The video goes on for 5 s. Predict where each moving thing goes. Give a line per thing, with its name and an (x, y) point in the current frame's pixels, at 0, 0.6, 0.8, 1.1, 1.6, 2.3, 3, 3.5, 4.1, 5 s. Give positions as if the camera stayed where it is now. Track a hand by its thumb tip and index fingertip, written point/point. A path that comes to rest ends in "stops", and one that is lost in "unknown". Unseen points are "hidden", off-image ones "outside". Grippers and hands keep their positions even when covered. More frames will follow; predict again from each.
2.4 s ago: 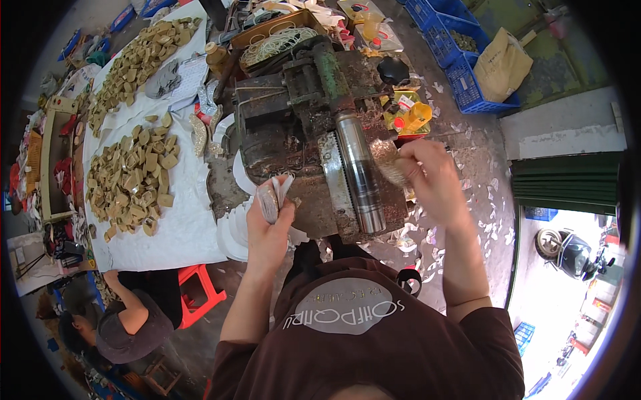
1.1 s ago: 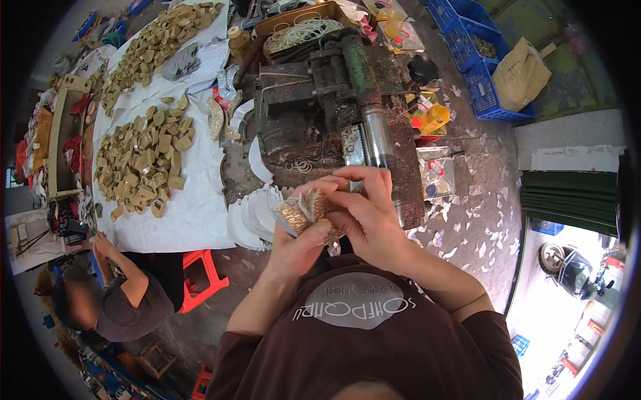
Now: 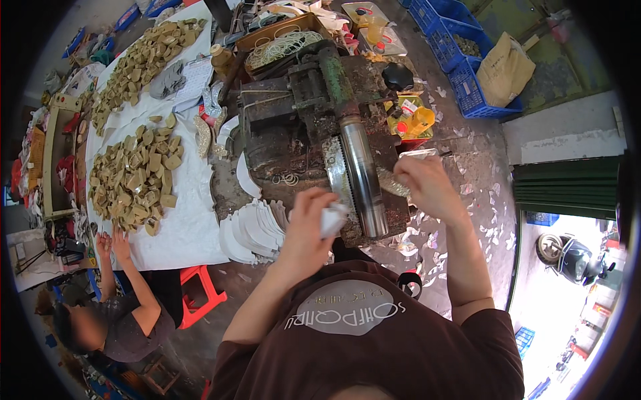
stack of curved gold glitter pieces: (333, 218) (237, 237) (255, 251) (276, 227) (269, 205) (225, 232) (285, 226) (290, 211) (226, 232) (293, 219)
curved gold glitter piece with white back: (393, 183) (235, 214) hidden hidden hidden hidden hidden hidden hidden hidden
curved gold glitter piece with white back: hidden hidden hidden (307, 228) (381, 169) (231, 212) hidden hidden hidden hidden
curved gold glitter piece with white back: hidden hidden hidden hidden hidden hidden (302, 217) (396, 165) (240, 208) hidden
left hand: (325, 226)/(329, 195) (239, 252)/(243, 233) (250, 262)/(254, 241) (298, 238)/(294, 205) (295, 214)/(289, 189) (234, 238)/(232, 217) (309, 235)/(309, 201) (306, 214)/(301, 190) (236, 235)/(230, 217) (318, 220)/(311, 198)
right hand: (401, 177)/(400, 174) (397, 165)/(398, 151) (390, 167)/(392, 153) (319, 222)/(318, 209) (393, 172)/(393, 165) (398, 165)/(399, 149) (318, 225)/(316, 210) (408, 166)/(408, 165) (397, 164)/(398, 148) (327, 218)/(331, 209)

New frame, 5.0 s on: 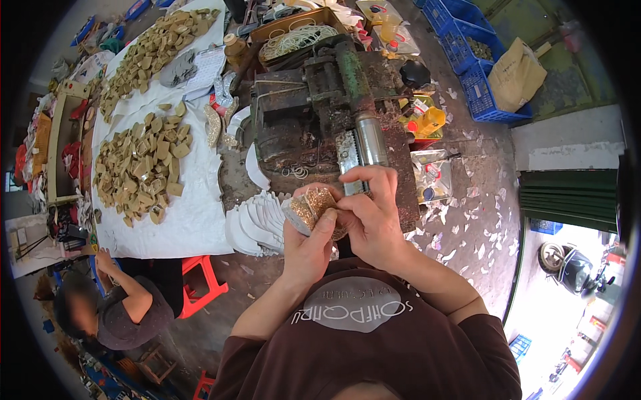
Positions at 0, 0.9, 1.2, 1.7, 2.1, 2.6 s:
stack of curved gold glitter pieces: (306, 211) (226, 223) (249, 248) (295, 215) (288, 205) (316, 204)
curved gold glitter piece with white back: (324, 203) (245, 199) hidden hidden hidden hidden
curved gold glitter piece with white back: hidden hidden hidden (315, 207) (376, 171) (350, 202)
left hand: (330, 213)/(325, 191) (236, 226)/(230, 207) (242, 260)/(248, 242) (324, 221)/(320, 191) (301, 200)/(298, 181) (330, 204)/(334, 167)
right hand: (340, 211)/(344, 203) (410, 166)/(412, 149) (405, 167)/(407, 151) (326, 219)/(328, 206) (382, 184)/(389, 179) (350, 209)/(362, 200)

